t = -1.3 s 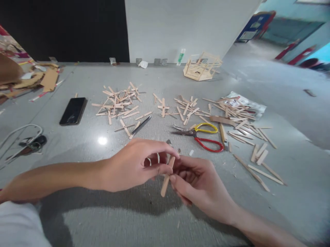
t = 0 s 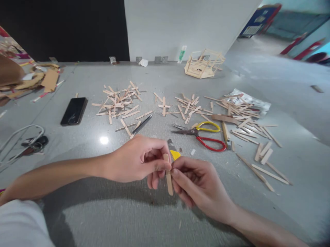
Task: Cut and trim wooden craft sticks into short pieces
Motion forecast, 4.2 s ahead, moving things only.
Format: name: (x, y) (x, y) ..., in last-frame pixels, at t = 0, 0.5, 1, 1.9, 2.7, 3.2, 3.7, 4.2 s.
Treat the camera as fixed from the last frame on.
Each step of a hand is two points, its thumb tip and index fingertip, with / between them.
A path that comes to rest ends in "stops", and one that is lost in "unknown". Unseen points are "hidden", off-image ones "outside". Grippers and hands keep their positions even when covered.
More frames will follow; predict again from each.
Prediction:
scissors with red and yellow handles: (200, 133) (200, 133) (200, 133) (195, 131) (195, 124) (183, 174) (182, 179) (183, 181)
notched wooden craft stick: (169, 175) (170, 173) (170, 165) (173, 152) (163, 111) (182, 140) (179, 159) (177, 163)
left hand: (178, 172)/(166, 168) (175, 167)/(167, 171) (172, 163)/(168, 164) (165, 154)/(164, 159) (154, 125)/(152, 130) (170, 149)/(166, 159) (169, 162)/(170, 175) (173, 165)/(172, 179)
right hand: (164, 172)/(169, 181) (164, 172)/(173, 181) (169, 161)/(172, 170) (197, 134)/(189, 131) (186, 130)/(193, 128) (182, 191)/(165, 169) (184, 209)/(164, 170) (179, 215)/(164, 184)

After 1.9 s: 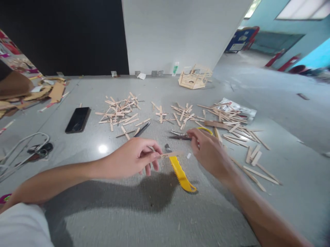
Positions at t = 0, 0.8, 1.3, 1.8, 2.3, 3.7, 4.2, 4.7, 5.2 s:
scissors with red and yellow handles: (190, 137) (189, 130) (177, 171) (177, 175) (178, 178) (178, 181) (179, 181) (178, 181) (182, 177)
notched wooden craft stick: (169, 154) (158, 118) (175, 142) (173, 158) (172, 162) (180, 162) (180, 161) (179, 161) (173, 163)
left hand: (162, 156)/(162, 161) (151, 129)/(150, 134) (165, 149)/(162, 159) (165, 161)/(166, 173) (169, 164)/(168, 178) (171, 169)/(166, 179) (174, 168)/(165, 178) (177, 174)/(164, 179) (175, 180)/(165, 132)
right hand: (192, 139)/(184, 137) (182, 135)/(188, 134) (177, 187)/(162, 170) (179, 202)/(161, 171) (176, 210)/(162, 184) (169, 187)/(164, 189) (169, 187)/(165, 193) (166, 185)/(169, 199) (182, 187)/(174, 198)

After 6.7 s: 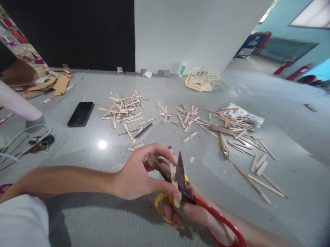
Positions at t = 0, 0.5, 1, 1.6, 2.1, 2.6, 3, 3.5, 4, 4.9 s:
scissors with red and yellow handles: (186, 196) (185, 197) (184, 198) (183, 185) (185, 183) (185, 187) (185, 189) (182, 190) (192, 184) (186, 202)
notched wooden craft stick: (174, 184) (174, 182) (174, 182) (180, 161) (183, 161) (185, 166) (188, 166) (180, 166) (186, 167) (176, 184)
left hand: (187, 214)/(174, 166) (183, 217)/(176, 161) (187, 210)/(179, 156) (182, 183)/(164, 193) (177, 170)/(166, 188) (177, 172)/(164, 190) (178, 177)/(163, 192) (178, 182)/(164, 202) (184, 185)/(168, 172) (184, 217)/(175, 159)
right hand: (182, 205)/(174, 221) (171, 212)/(165, 217) (172, 211)/(173, 212) (167, 187)/(168, 195) (176, 198)/(164, 184) (176, 206)/(162, 183) (172, 192)/(172, 197) (170, 194)/(155, 200) (179, 189)/(170, 200) (179, 210)/(165, 216)

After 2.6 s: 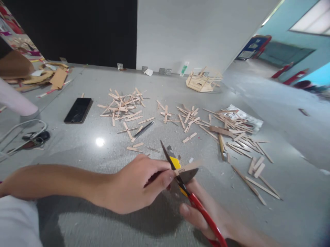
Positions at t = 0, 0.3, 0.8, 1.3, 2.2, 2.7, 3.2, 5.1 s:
scissors with red and yellow handles: (185, 189) (185, 191) (183, 192) (193, 186) (187, 206) (185, 203) (184, 201) (177, 197)
notched wooden craft stick: (186, 168) (190, 168) (181, 168) (187, 169) (177, 187) (177, 186) (175, 184) (170, 190)
left hand: (178, 174)/(164, 193) (178, 180)/(163, 195) (178, 184)/(163, 204) (185, 188)/(168, 174) (185, 222)/(177, 161) (186, 220)/(175, 161) (185, 205)/(171, 160) (180, 155)/(170, 154)
right hand: (176, 209)/(161, 184) (172, 194)/(171, 199) (170, 197)/(154, 202) (180, 192)/(169, 202) (180, 214)/(165, 219) unknown

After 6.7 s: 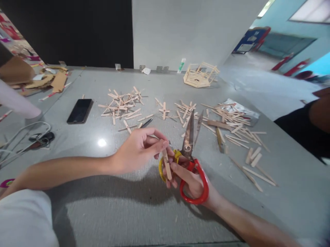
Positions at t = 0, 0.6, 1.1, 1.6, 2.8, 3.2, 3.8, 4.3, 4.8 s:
scissors with red and yellow handles: (187, 156) (183, 158) (192, 139) (199, 135) stops
notched wooden craft stick: (167, 163) (167, 172) (156, 152) (151, 155) (162, 136) (167, 132) (173, 135) (176, 136) (176, 137)
slim metal craft knife: (220, 139) (220, 139) (220, 139) (220, 139) (223, 132) (222, 115) (182, 147) (182, 151) (179, 145)
left hand: (173, 143)/(167, 147) (176, 148)/(169, 151) (165, 135)/(163, 136) (157, 146)/(163, 141) (164, 143)/(162, 146) (167, 139)/(159, 150) (173, 147)/(169, 152) (178, 147)/(169, 158) (174, 147)/(171, 160)
right hand: (170, 163)/(166, 172) (168, 163)/(169, 178) (181, 139)/(188, 149) (199, 139)/(203, 144) (219, 131)/(219, 134) (213, 129)/(209, 126) (185, 158)/(179, 156) (184, 159)/(176, 154) (182, 159)/(182, 145)

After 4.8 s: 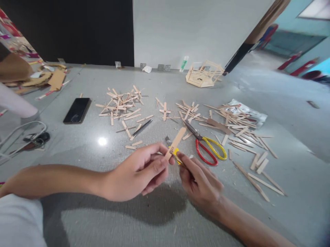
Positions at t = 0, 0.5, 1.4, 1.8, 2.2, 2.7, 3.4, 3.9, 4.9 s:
notched wooden craft stick: (175, 143) (178, 144) (158, 142) (160, 147) (163, 151) (163, 148) (174, 145) (168, 143) (163, 144)
slim metal craft knife: (178, 158) (178, 159) (167, 145) (167, 146) (171, 144) (167, 145) (170, 148) (167, 145) (163, 146)
left hand: (174, 155)/(170, 168) (176, 152)/(165, 170) (159, 142)/(156, 160) (157, 145)/(150, 158) (155, 153)/(151, 158) (150, 147)/(151, 152) (152, 154)/(161, 152) (152, 154)/(161, 151) (156, 146)/(151, 156)
right hand: (183, 165)/(182, 152) (185, 165)/(184, 153) (173, 157)/(166, 147) (173, 157)/(165, 148) (180, 156)/(171, 146) (181, 164)/(170, 147) (179, 170)/(177, 154) (176, 165)/(170, 146) (179, 169)/(163, 150)

